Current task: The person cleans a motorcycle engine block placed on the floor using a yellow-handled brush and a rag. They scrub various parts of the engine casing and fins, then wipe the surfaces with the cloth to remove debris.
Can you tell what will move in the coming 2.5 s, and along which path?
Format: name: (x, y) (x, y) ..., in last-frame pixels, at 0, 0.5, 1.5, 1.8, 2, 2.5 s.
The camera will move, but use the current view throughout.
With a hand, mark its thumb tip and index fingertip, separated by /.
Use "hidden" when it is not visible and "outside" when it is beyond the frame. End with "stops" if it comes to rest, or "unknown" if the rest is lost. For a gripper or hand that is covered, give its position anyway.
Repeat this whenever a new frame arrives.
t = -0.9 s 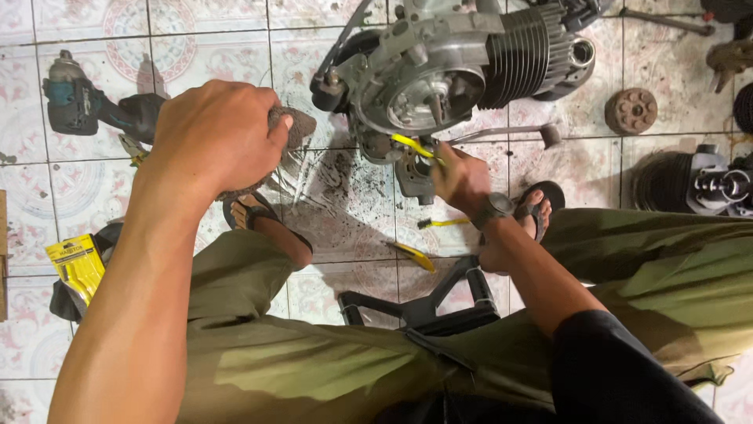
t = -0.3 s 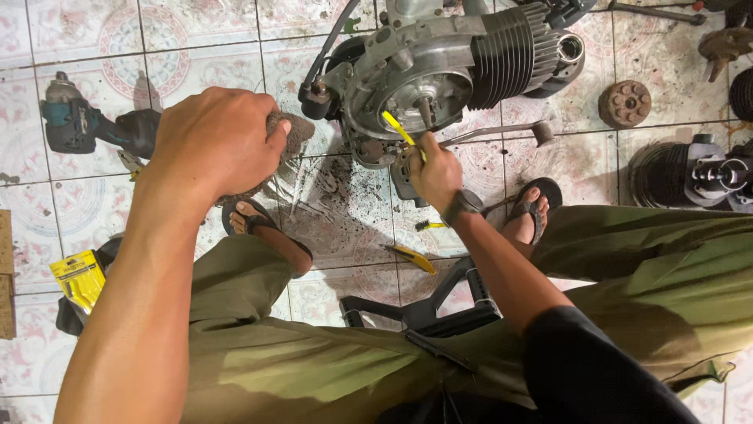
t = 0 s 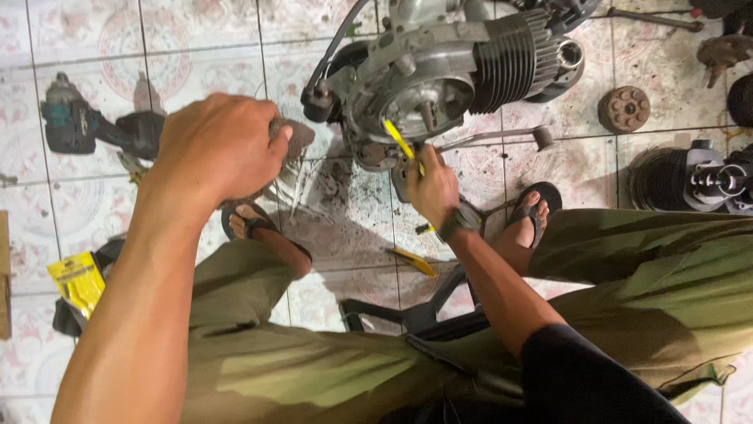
yellow-handled brush: (404, 144) (401, 138) (393, 130) (407, 139) (412, 150) (406, 132)
dirty brown rag: (292, 140) (293, 138) (297, 133) (303, 132) stops
left hand: (283, 125)/(260, 135) (289, 122)/(265, 133) (294, 122)/(272, 130) (297, 121)/(273, 128) (300, 117)/(275, 125) (299, 115)/(276, 127)
right hand: (419, 160)/(418, 160) (417, 155)/(414, 149) (409, 155)/(406, 149) (422, 159)/(422, 155) stops

